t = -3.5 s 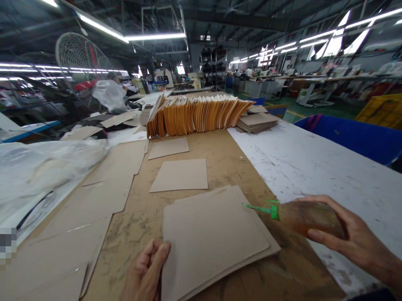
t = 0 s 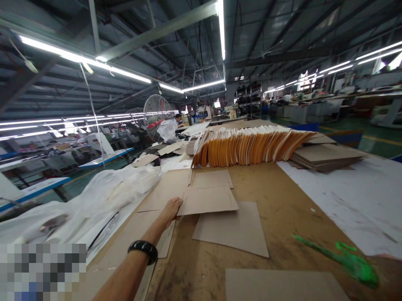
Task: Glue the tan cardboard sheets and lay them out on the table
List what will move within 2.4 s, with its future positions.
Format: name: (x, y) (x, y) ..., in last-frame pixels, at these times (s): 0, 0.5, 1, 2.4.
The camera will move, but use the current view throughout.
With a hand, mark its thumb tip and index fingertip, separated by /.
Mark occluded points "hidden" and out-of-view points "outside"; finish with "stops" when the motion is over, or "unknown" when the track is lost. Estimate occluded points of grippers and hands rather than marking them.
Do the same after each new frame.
amber glue bottle with green nozzle: hidden hidden (398, 282) (303, 219)
tan cardboard sheet: (232, 227) (232, 227) (232, 227) (243, 227)
left hand: (185, 198)/(184, 205) (178, 205)/(183, 206) (208, 248)/(208, 239) (220, 235)/(214, 234)

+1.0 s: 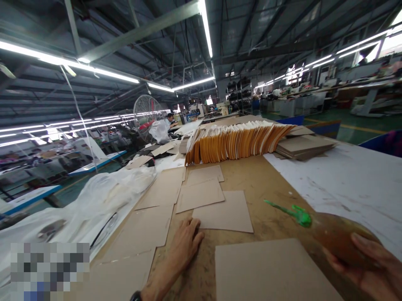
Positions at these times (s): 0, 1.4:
amber glue bottle with green nozzle: (336, 236) (276, 199)
left hand: (200, 233)/(201, 226) (211, 222)/(206, 222)
right hand: (342, 237)/(338, 229) (281, 194)/(283, 195)

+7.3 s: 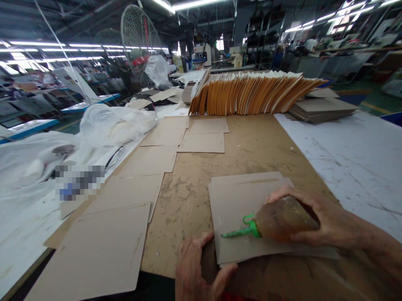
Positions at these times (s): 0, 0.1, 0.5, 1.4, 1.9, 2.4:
amber glue bottle with green nozzle: (281, 221) (284, 225) (275, 189) (396, 212) (394, 183) (380, 186)
tan cardboard sheet: (254, 213) (254, 213) (254, 213) (263, 207) (267, 206) (262, 214)
left hand: (227, 262)/(211, 237) (227, 261)/(211, 237) (226, 261)/(209, 236) (266, 244)/(276, 234) (269, 246)/(280, 237) (226, 192)/(211, 197)
right hand: (285, 237)/(270, 206) (292, 242)/(270, 209) (275, 201)/(272, 180) outside/(380, 198) (395, 190)/(384, 171) (389, 184)/(371, 179)

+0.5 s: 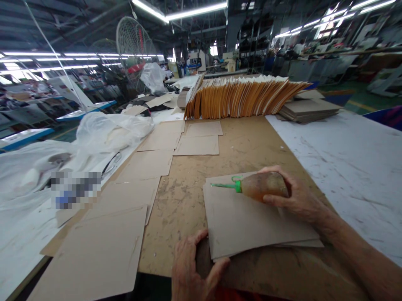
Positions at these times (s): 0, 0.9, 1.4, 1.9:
amber glue bottle with green nozzle: (261, 186) (365, 201) (361, 176) (351, 179)
tan cardboard sheet: (252, 213) (254, 204) (256, 203) (253, 212)
left hand: (217, 257)/(202, 235) (255, 238)/(264, 229) (257, 240)/(267, 230) (217, 192)/(204, 197)
right hand: (260, 197)/(258, 178) (373, 215)/(352, 190) (361, 181)/(353, 165) (357, 177)/(344, 173)

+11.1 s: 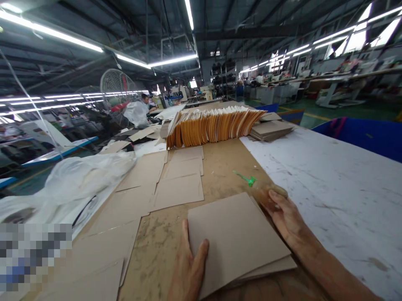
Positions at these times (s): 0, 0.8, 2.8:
amber glue bottle with green nozzle: (268, 195) (304, 237) (239, 245)
stack of tan cardboard sheets: (234, 240) (250, 265) (250, 265)
left hand: (197, 238)/(182, 223) (210, 278)/(205, 250) unknown
right hand: (269, 193)/(269, 188) (291, 249)/(291, 225) (241, 248)/(242, 232)

